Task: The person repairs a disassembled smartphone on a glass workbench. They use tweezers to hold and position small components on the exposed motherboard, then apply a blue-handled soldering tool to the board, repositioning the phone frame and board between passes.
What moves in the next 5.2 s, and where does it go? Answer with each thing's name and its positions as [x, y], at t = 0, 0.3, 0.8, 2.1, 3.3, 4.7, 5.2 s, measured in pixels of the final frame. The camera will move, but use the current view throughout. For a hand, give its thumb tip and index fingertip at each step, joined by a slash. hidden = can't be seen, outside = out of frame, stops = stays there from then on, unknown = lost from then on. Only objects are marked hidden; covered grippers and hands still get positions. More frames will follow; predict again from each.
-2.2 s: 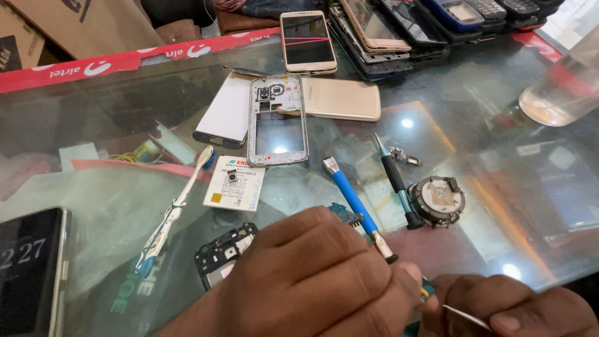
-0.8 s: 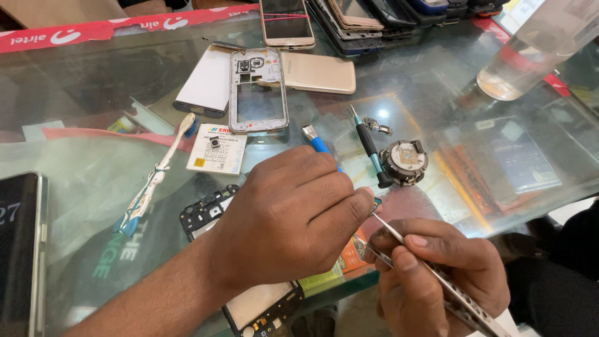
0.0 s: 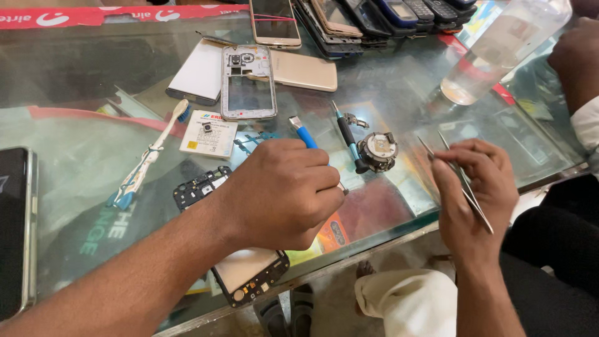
metal tweezers: [461, 183] [427, 157] [412, 154] stops
black and teal precision screwdriver: [347, 137] [347, 137] [347, 137] [378, 202] [381, 280] [350, 166] [350, 166]
small black circuit board: [356, 121] [356, 121] [356, 121] [356, 121] [356, 121] [356, 118] [338, 178]
blue motherboard with narrow extension: [251, 145] [260, 151] [260, 151] [284, 165] [320, 230] [300, 223] [300, 223]
left hand: [319, 209]/[306, 208] [341, 261]/[308, 221] [277, 130]/[262, 128] [284, 170]/[274, 148] [319, 239]/[338, 192] [308, 157]/[308, 141] [310, 171]/[321, 148]
right hand: [433, 163]/[437, 153] [408, 165]/[411, 133] [422, 159]/[420, 141] [382, 232]/[400, 230] [384, 290]/[383, 284] [363, 128]/[372, 115] [363, 169]/[347, 158]

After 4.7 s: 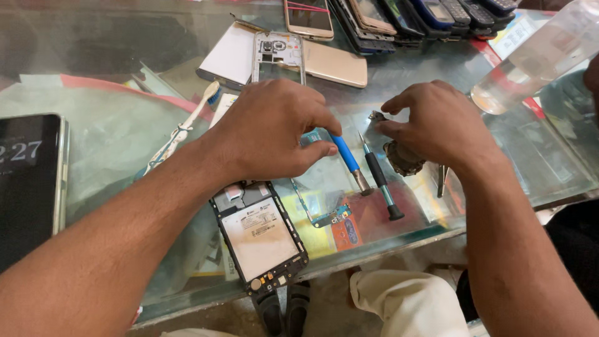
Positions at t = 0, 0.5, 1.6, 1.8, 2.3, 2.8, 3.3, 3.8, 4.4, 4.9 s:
small black circuit board: [379, 118] [361, 176] [339, 190] [343, 192] [343, 197] [343, 198] [335, 193] [334, 198] [336, 202] [338, 202]
left hand: [331, 152]/[332, 136] [331, 167]/[345, 144] [334, 178]/[342, 176] [335, 181]/[341, 179] [340, 188]/[342, 185] [337, 186]/[343, 184] [337, 176]/[342, 177] [336, 180]/[341, 181] stops
right hand: [384, 129]/[393, 116] [386, 170]/[369, 157] [350, 209]/[356, 187] [354, 207]/[357, 190] [355, 209]/[357, 195] [350, 218]/[357, 191] [339, 219]/[343, 194] [337, 223]/[343, 203] [347, 220]/[357, 193] [357, 212]/[359, 198]

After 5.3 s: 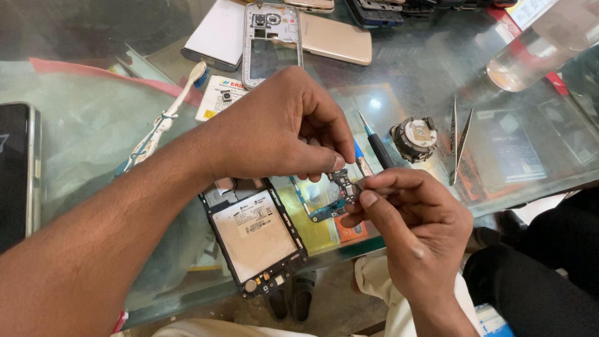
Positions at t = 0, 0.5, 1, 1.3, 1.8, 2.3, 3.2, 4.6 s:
small black circuit board: [344, 185] [350, 183] [351, 178] [350, 175] [348, 181] [350, 171] [351, 178] [360, 181]
left hand: [335, 162]/[345, 162] [330, 168]/[341, 167] [331, 164]/[338, 165] [329, 161]/[334, 164] [343, 172]/[336, 163] [336, 168]/[352, 159] [339, 185]/[347, 162] [340, 189]/[349, 171]
right hand: [371, 193]/[370, 181] [374, 193]/[373, 183] [368, 203]/[378, 182] [367, 195]/[369, 176] [348, 202]/[360, 180] [360, 191]/[365, 173] [355, 191]/[364, 178] [417, 191]/[413, 182]

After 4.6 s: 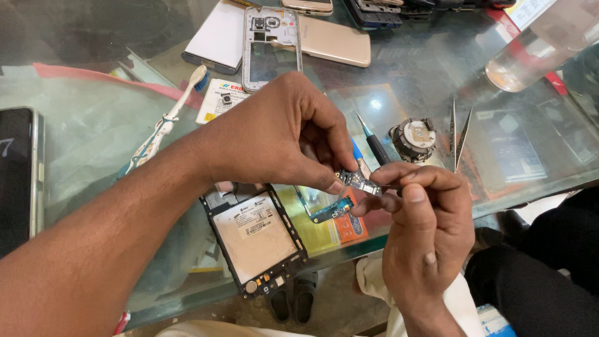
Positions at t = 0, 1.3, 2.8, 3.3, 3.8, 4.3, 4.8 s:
small black circuit board: [359, 183] [343, 198] [333, 190] [331, 185] [328, 187] [333, 202] [329, 205]
left hand: [340, 191]/[348, 173] [324, 169]/[334, 154] [304, 201]/[344, 189] [314, 204]/[339, 175] [304, 204]/[342, 176] [309, 220]/[348, 196] [300, 222]/[344, 200]
right hand: [417, 191]/[412, 183] [352, 206]/[354, 191] [355, 226]/[346, 211] [359, 226]/[352, 211] [386, 223]/[379, 210] [382, 224]/[374, 212] [378, 228]/[368, 214]

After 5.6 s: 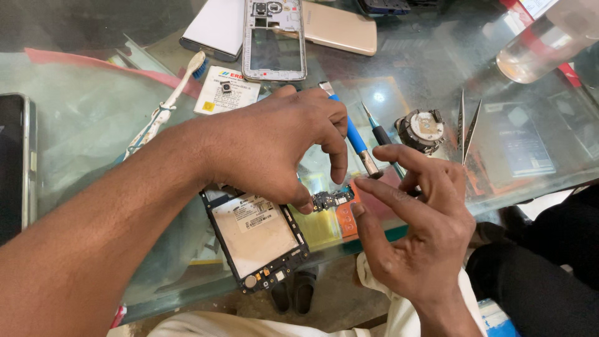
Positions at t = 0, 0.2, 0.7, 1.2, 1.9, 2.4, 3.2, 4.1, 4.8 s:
small black circuit board: [331, 199] [332, 199] [333, 199] [330, 200] [335, 197] [339, 196] [329, 216] stops
clear plastic spray bottle: [549, 39] [549, 39] [549, 39] [549, 39] [549, 39] [549, 39] [549, 39] [549, 39] [570, 53]
left hand: [301, 216]/[330, 186] [304, 217]/[326, 185] [304, 210]/[317, 190] [301, 210]/[318, 192] [304, 212]/[328, 190] [322, 202]/[316, 190] [301, 202]/[310, 189] [321, 197]/[332, 169] [310, 199]/[328, 174]
right hand: [362, 210]/[360, 178] [360, 209]/[354, 179] [358, 208]/[352, 179] [354, 211]/[348, 188] [361, 192]/[355, 179] [359, 194]/[354, 180] [364, 227]/[354, 208] [514, 131]/[550, 110] [514, 81]/outside

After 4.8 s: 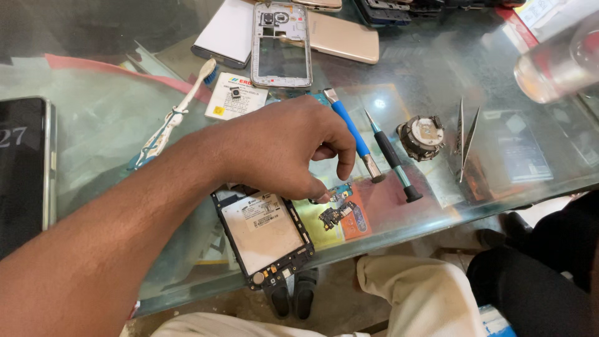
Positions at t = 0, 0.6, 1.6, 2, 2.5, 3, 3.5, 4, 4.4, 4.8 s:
clear plastic spray bottle: [563, 64] [412, 299] [396, 283] [399, 279] [404, 278] [403, 276] [542, 229] [546, 64] [544, 63] [540, 62]
left hand: [313, 201]/[331, 177] [319, 222]/[361, 192] [318, 223]/[364, 202] [318, 224]/[364, 201] [317, 225]/[364, 203] [318, 226]/[364, 202] [324, 226]/[364, 202] [324, 191]/[340, 173] [330, 188]/[335, 176] [314, 187]/[338, 184]
right hand: [511, 89]/outside [449, 333]/[392, 195] [382, 319]/[382, 201] [388, 304]/[396, 190] [390, 306]/[403, 198] [389, 303]/[401, 194] [504, 185]/outside [517, 32]/outside unknown

